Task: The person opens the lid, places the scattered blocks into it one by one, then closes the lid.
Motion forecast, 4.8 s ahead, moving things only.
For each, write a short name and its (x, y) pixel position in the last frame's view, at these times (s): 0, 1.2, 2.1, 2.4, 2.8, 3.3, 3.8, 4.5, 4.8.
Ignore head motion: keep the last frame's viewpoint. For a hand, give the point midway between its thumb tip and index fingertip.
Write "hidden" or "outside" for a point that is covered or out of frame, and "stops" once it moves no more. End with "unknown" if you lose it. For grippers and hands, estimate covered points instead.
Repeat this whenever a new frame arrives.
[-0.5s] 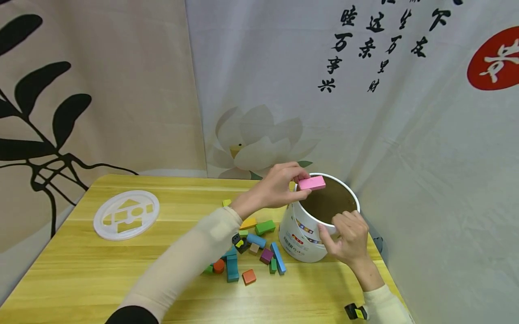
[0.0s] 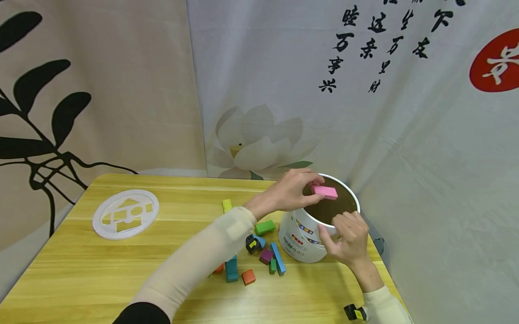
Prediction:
left hand: (320, 191) (285, 192) (218, 224) (207, 239) (205, 244) (206, 251) (203, 253) (201, 256) (200, 248)

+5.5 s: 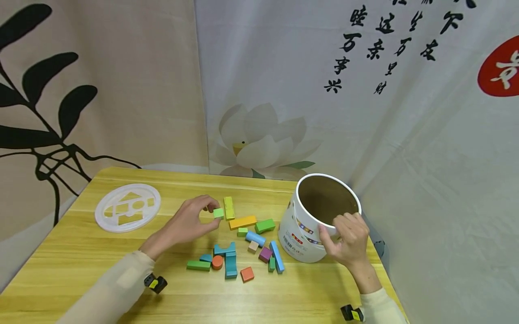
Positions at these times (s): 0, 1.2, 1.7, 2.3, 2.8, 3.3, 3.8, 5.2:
small green cube: (218, 213) (298, 189) (314, 190) hidden hidden hidden hidden hidden
left hand: (217, 216) (295, 191) (310, 192) (316, 187) (287, 183) (252, 191) (219, 224) (195, 266)

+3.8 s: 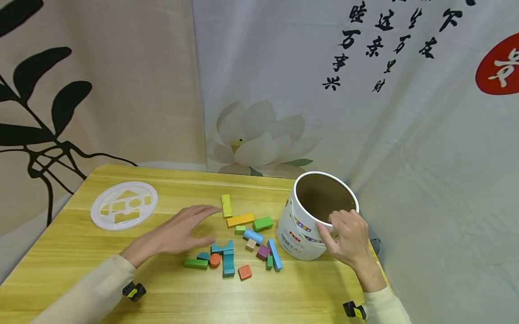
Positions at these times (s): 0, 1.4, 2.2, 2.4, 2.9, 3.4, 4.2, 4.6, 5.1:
long green block: (196, 264) (196, 263) (205, 237) (218, 229) (245, 207) (276, 191) (318, 185) hidden hidden
left hand: (216, 223) (192, 265) (199, 241) (211, 233) (238, 212) (268, 194) (311, 187) (324, 183) (286, 187)

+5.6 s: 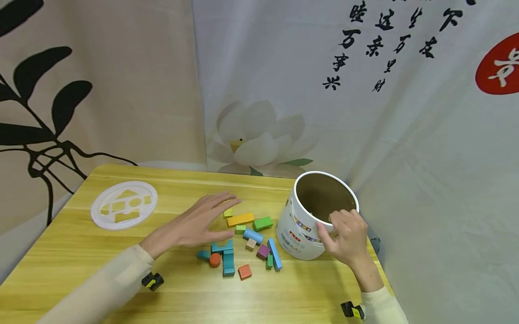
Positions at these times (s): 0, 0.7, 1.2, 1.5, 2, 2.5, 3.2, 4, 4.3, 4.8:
small teal semicircle block: (204, 256) (204, 256) (203, 256) (199, 254) (216, 228) (244, 217) (314, 191) hidden hidden hidden
left hand: (235, 217) (204, 254) (205, 258) (201, 255) (218, 230) (244, 220) (313, 194) (319, 185) (289, 189) (233, 224)

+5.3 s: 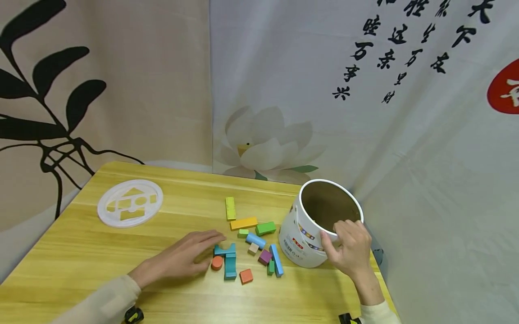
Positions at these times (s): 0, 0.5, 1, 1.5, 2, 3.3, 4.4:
teal arch block: (225, 251) (224, 251) (220, 249) (219, 225) (247, 204) hidden (318, 220)
left hand: (214, 249) (220, 253) (215, 252) (214, 229) (241, 208) (329, 196) (262, 216)

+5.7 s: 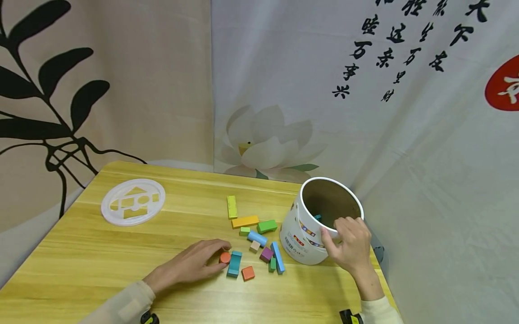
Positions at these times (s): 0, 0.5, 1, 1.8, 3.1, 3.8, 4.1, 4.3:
red-orange cylinder block: (225, 257) (226, 259) (224, 258) (250, 230) (330, 196) hidden hidden hidden
left hand: (226, 256) (225, 258) (224, 258) (247, 232) (327, 199) (320, 194) (304, 198) (290, 202)

